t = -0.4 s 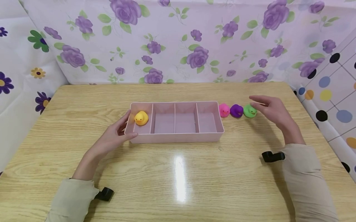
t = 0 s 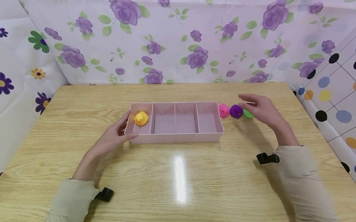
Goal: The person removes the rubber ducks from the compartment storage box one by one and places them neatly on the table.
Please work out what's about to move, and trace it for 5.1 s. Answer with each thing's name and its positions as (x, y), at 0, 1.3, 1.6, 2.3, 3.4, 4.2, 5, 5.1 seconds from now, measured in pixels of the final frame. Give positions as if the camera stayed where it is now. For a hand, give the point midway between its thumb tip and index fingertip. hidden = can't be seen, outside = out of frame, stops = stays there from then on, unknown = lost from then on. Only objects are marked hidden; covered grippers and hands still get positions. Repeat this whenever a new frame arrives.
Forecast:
right hand: (235, 101) (194, 99) (184, 100) (163, 101) (136, 107) (134, 118) stops

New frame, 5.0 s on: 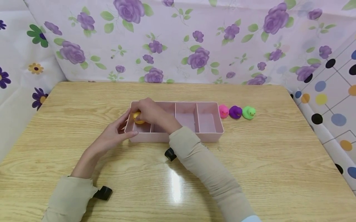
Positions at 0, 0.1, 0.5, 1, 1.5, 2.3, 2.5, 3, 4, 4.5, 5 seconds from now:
yellow rubber duck: (139, 117) (139, 117) (139, 115) (140, 114) (139, 113) (152, 114) (159, 113) (173, 110) (198, 103) (214, 101) (226, 101)
right hand: (134, 118) (134, 117) (133, 115) (132, 114) (133, 113) (148, 112) (154, 111) (169, 108) (194, 101) (211, 98) (222, 98)

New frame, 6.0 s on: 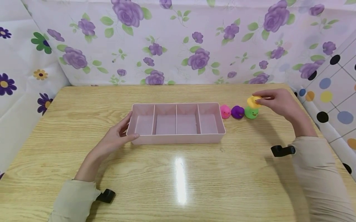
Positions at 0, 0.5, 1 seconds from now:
yellow rubber duck: (254, 102) (262, 103) (266, 107)
right hand: (250, 98) (258, 100) (261, 104)

